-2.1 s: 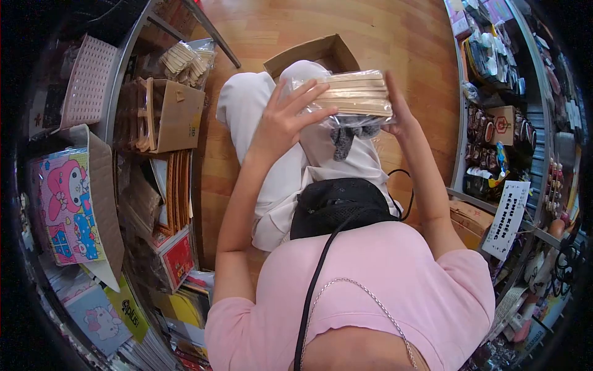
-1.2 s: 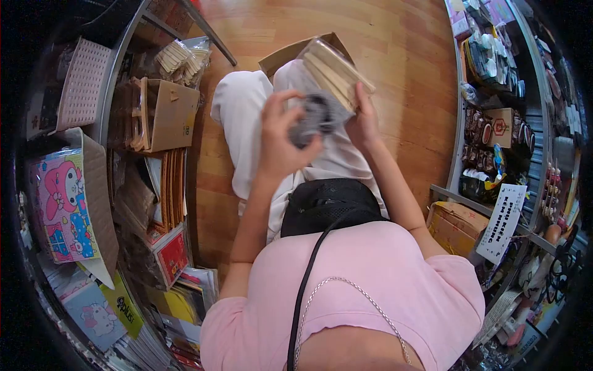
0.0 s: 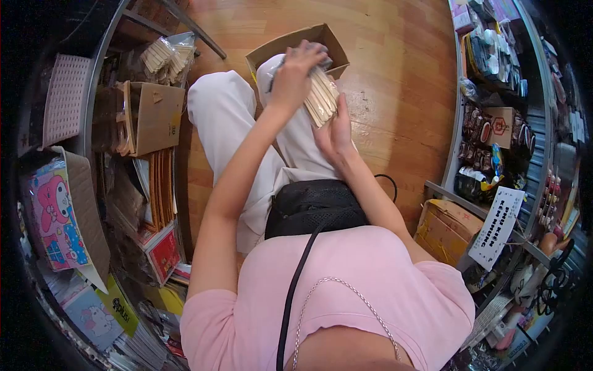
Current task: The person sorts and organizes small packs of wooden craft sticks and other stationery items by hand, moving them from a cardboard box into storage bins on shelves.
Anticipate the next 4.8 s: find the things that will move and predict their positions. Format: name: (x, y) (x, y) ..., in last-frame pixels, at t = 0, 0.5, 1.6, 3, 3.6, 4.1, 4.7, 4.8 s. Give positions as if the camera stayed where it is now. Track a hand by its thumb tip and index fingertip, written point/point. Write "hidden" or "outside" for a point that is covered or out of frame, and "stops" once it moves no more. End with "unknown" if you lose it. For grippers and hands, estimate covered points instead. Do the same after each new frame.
gray cleaning cloth: (310, 59) (298, 55) (307, 89) (301, 87) (237, 93) (249, 275) stops
open cardboard box with yellow label: (298, 51) (298, 51) (298, 51) (298, 51) (298, 51) (294, 62) (270, 17) (255, 20)
bag of wooden craft sticks: (318, 96) (311, 92) (304, 91) (305, 97) (351, 83) (369, 90) (410, 95) (432, 102)
left hand: (308, 71)/(327, 56) (291, 72)/(309, 54) (307, 107)/(322, 90) (309, 109)/(321, 95) (225, 87)/(227, 82) (264, 84)/(262, 93) (207, 56)/(210, 65) (187, 82)/(193, 88)
right hand: (344, 93)/(327, 77) (339, 95)/(317, 84) (345, 92)/(322, 77) (341, 95)/(316, 81) (374, 96)/(361, 81) (388, 106)/(373, 95) (442, 119)/(420, 94) (470, 125)/(449, 93)

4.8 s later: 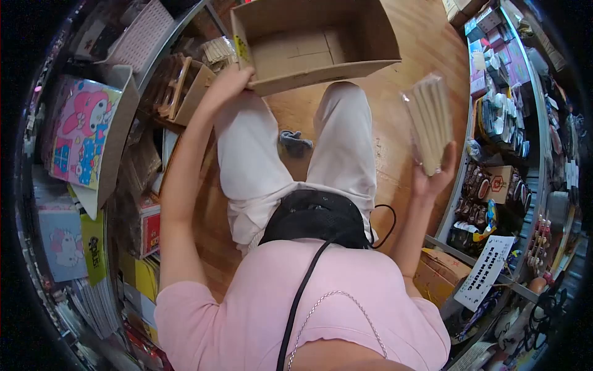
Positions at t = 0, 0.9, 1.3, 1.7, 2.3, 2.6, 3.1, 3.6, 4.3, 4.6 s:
open cardboard box with yellow label: (313, 46) (297, 128) (288, 127) (287, 121) (294, 121) (293, 122) (289, 121) (287, 122) (295, 118) (295, 118)
bag of wooden craft sticks: (429, 124) (282, 119) stops
bag of wooden craft sticks: hidden hidden hidden hidden hidden hidden hidden (139, 170) (226, 169) (248, 123)
left hand: (253, 70)/(253, 79) (227, 155)/(224, 164) (220, 156)/(218, 164) (218, 142)/(220, 158) (156, 133)/(149, 136) (160, 153)/(159, 157) (153, 151)/(151, 153) (143, 180)/(136, 181) (190, 170)/(187, 147) (226, 124)/(203, 84)
right hand: (459, 147)/(444, 123) (282, 107)/(291, 103) (292, 110)/(306, 105) (288, 122)/(303, 112) (287, 136)/(284, 135) (294, 137)/(291, 138) (291, 139)/(289, 139) (293, 139)/(289, 138) (265, 112)/(258, 110) (272, 119)/(275, 104)

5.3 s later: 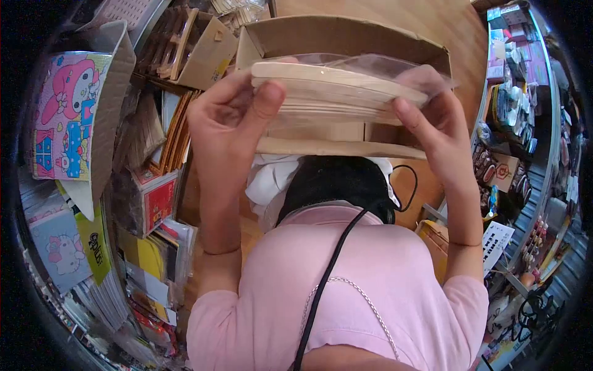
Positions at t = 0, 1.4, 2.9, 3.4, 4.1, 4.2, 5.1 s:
open cardboard box with yellow label: (345, 85) (335, 92) (343, 96) (340, 98) (344, 96) (344, 97) (337, 92)
bag of wooden craft sticks: (341, 90) (309, 117) stops
bag of wooden craft sticks: hidden hidden (147, 127) (377, 78) (371, 87) stops
left hand: (284, 95)/(275, 66) (253, 54)/(263, 48) (130, 156)/(129, 153) (373, 83)/(387, 80) (356, 97)/(374, 94) (355, 93)/(376, 89) (343, 78)/(359, 64)
right hand: (394, 105)/(394, 86) (339, 101)/(353, 99) (454, 76)/(454, 65) (452, 89)/(447, 73) (449, 86)/(445, 73) stops

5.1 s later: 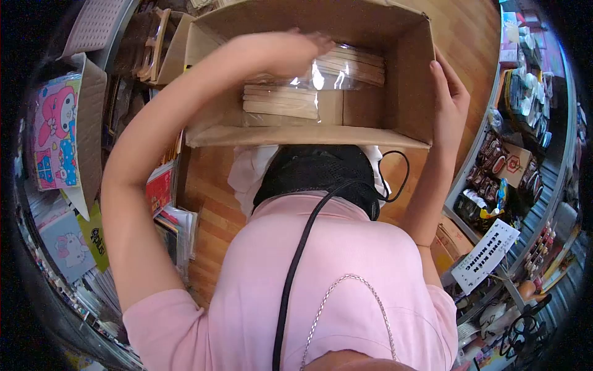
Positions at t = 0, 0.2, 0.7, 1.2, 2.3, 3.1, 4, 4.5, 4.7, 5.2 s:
open cardboard box with yellow label: (313, 77) (317, 76) (330, 71) hidden (316, 77) (313, 77) (319, 70) (309, 67) stops
bag of wooden craft sticks: hidden hidden hidden (127, 145) (177, 76) (292, 64) (313, 37) (263, 53) (245, 58) (223, 68)
left hand: (310, 63)/(331, 44) (211, 62)/(239, 33) (135, 158)/(134, 151) (124, 146)/(117, 144) (141, 67)/(148, 48) (279, 67)/(293, 47) (306, 48)/(290, 34) (215, 29)/(254, 43) (182, 40)/(237, 49) (152, 74)/(210, 53)

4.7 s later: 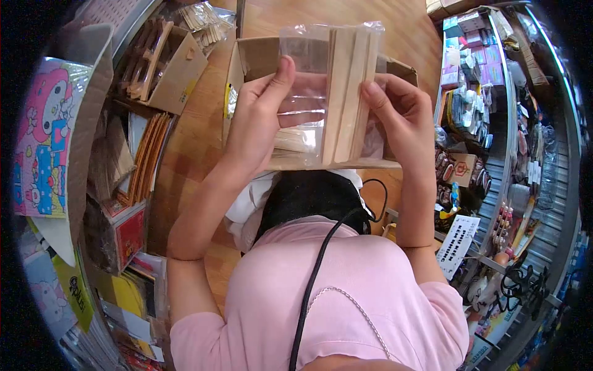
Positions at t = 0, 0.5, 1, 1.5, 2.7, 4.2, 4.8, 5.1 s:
open cardboard box with yellow label: (320, 105) (320, 105) (320, 105) (320, 105) (312, 120) stops
bag of wooden craft sticks: (341, 95) (337, 98) (339, 97) (338, 99) (333, 141) stops
left hand: (295, 58)/(322, 83) (272, 77)/(312, 80) (339, 114)/(330, 96) (337, 114)/(328, 98) (336, 132)/(332, 117) (261, 145)/(261, 134) (263, 147)/(257, 136) (268, 153)/(267, 133)
right hand: (363, 85)/(356, 90) (376, 92)/(381, 107) (343, 106)/(351, 95) (339, 106)/(343, 99) (402, 97)/(412, 81) (322, 134)/(310, 140) (333, 135)/(313, 143) (337, 137)/(316, 145)

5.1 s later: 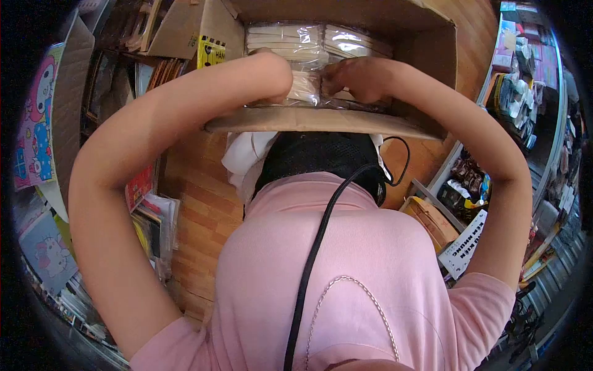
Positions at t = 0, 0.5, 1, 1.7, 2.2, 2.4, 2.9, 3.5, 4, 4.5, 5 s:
open cardboard box with yellow label: (326, 63) (326, 63) (319, 41) (313, 47) (313, 40) (306, 38) (317, 44) (320, 50) (321, 54) (328, 56) (330, 53)
bag of wooden craft sticks: (295, 88) (295, 87) (277, 83) stops
bag of wooden craft sticks: hidden hidden hidden (120, 103) (133, 105) (148, 92) (335, 29) (284, 42) stops
left hand: (271, 101)/(274, 78) (279, 106)/(281, 83) (133, 54)/(144, 47) (116, 88)/(106, 84) (120, 149)/(116, 134) (125, 154)/(111, 147) (208, 23)/outside unknown
right hand: (357, 89)/(331, 96) (368, 96)/(342, 93) (387, 63)/(371, 46) (394, 73)/(379, 54) (398, 51)/(386, 40) (369, 16)/(343, 32) (370, 27)/(371, 34) (306, 42)/(334, 51) (309, 41)/(330, 49) (312, 31)/(337, 44) (311, 48)/(332, 47)

